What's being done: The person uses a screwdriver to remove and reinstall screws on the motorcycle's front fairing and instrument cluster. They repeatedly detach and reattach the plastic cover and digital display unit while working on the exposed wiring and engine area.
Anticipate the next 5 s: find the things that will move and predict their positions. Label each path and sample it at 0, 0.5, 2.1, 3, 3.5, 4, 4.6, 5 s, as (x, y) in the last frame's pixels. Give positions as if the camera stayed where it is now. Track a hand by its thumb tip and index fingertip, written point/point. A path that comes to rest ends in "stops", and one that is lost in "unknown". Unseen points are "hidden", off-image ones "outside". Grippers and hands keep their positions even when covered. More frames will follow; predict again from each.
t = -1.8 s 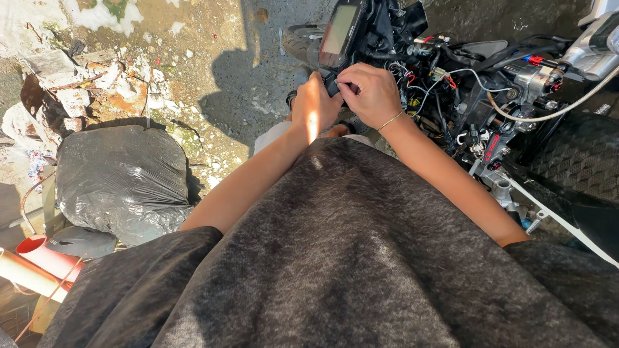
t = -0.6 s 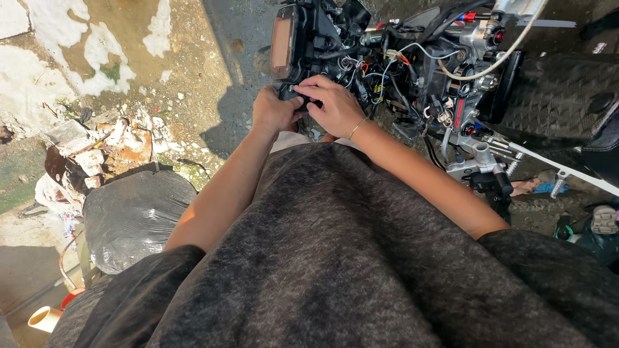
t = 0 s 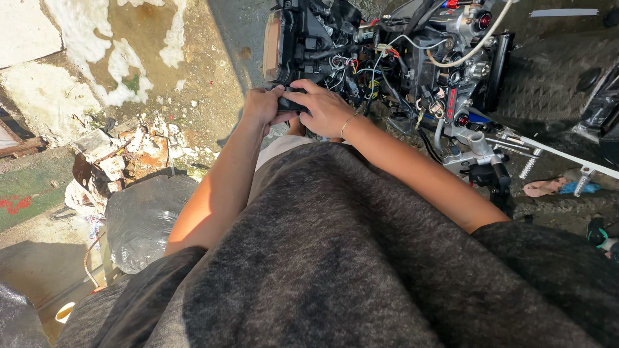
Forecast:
black instrument cluster fairing with digital display: (302, 46) (306, 43) (309, 67) (298, 55) (296, 56) (290, 59) (278, 56) (283, 67)
red and yellow screwdriver: hidden hidden (541, 96) (283, 95) (283, 94) (280, 97) (276, 90) (286, 80)
left hand: (281, 85)/(281, 97) (284, 84)/(286, 92) (289, 95)/(293, 101) (297, 92)/(303, 100) (292, 91)/(299, 94) (285, 92)/(294, 100) (281, 97)/(280, 98) (280, 98)/(281, 104)
right hand: (302, 115)/(283, 94) outside (464, 113)/(473, 80) (291, 101)/(282, 91) (292, 99)/(281, 89) (286, 104)/(281, 93) (281, 90)/(274, 84) (292, 79)/(284, 73)

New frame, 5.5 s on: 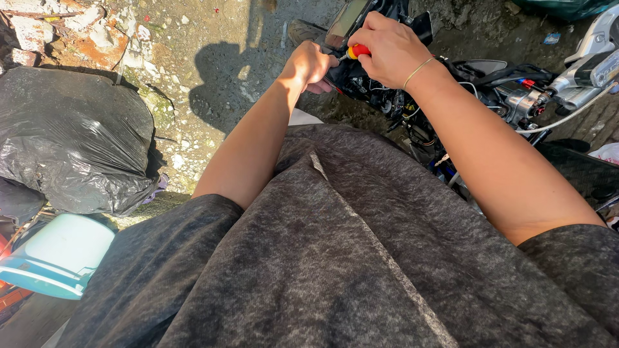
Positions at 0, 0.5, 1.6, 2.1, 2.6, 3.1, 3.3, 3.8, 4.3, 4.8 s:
black instrument cluster fairing with digital display: (360, 27) (362, 14) (361, 76) (358, 73) (355, 71) (360, 74) (363, 75) (361, 77) (364, 71) (363, 77)
red and yellow screwdriver: (355, 52) (344, 53) (333, 44) (329, 35) (331, 46) (330, 39) (330, 37) (334, 44) (338, 51) hidden
left hand: (334, 62)/(336, 64) (342, 74)/(324, 62) (342, 78)/(319, 70) (340, 74)/(327, 69) (340, 73)/(326, 69) (342, 72)/(324, 68) (342, 72)/(328, 66) (341, 72)/(326, 68) stops
right hand: (363, 54)/(355, 45) (353, 65)/(350, 35) (329, 49)/(353, 34) (321, 49)/(344, 30) (326, 43)/(350, 20) (332, 54)/(334, 23) (323, 49)/(347, 31) (329, 52)/(344, 34) (331, 38)/(356, 30) (331, 45)/(353, 36)

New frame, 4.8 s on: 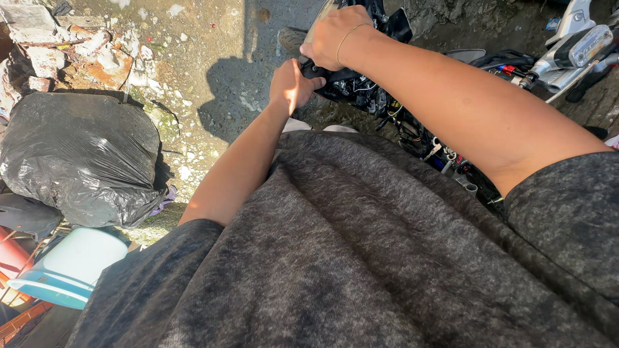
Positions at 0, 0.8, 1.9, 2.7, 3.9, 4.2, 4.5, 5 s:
black instrument cluster fairing with digital display: (343, 79) (350, 82) (348, 68) (344, 82) (339, 88) (341, 93) (347, 87) (347, 87)
right hand: (308, 51)/(330, 40) (313, 58)/(321, 41) (321, 53)/(337, 59) (327, 56)/(336, 50) (310, 66)/(311, 62) (318, 73)/(320, 61) (312, 67)/(328, 66) (328, 69)/(332, 65)

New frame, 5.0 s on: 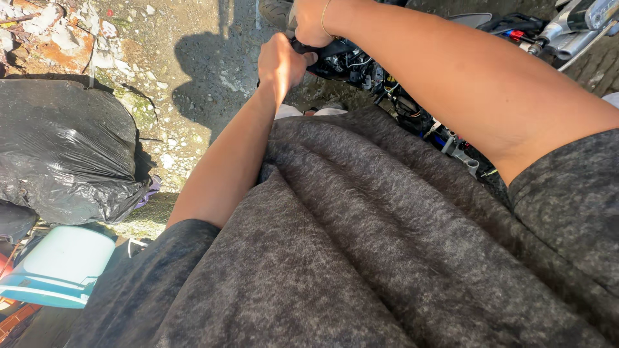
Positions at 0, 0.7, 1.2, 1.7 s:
black instrument cluster fairing with digital display: (337, 56) (332, 61) (334, 66) (356, 8)
right hand: (314, 37)/(318, 32) (317, 41)/(317, 30) (317, 48)/(322, 36) (328, 54)/(326, 46)

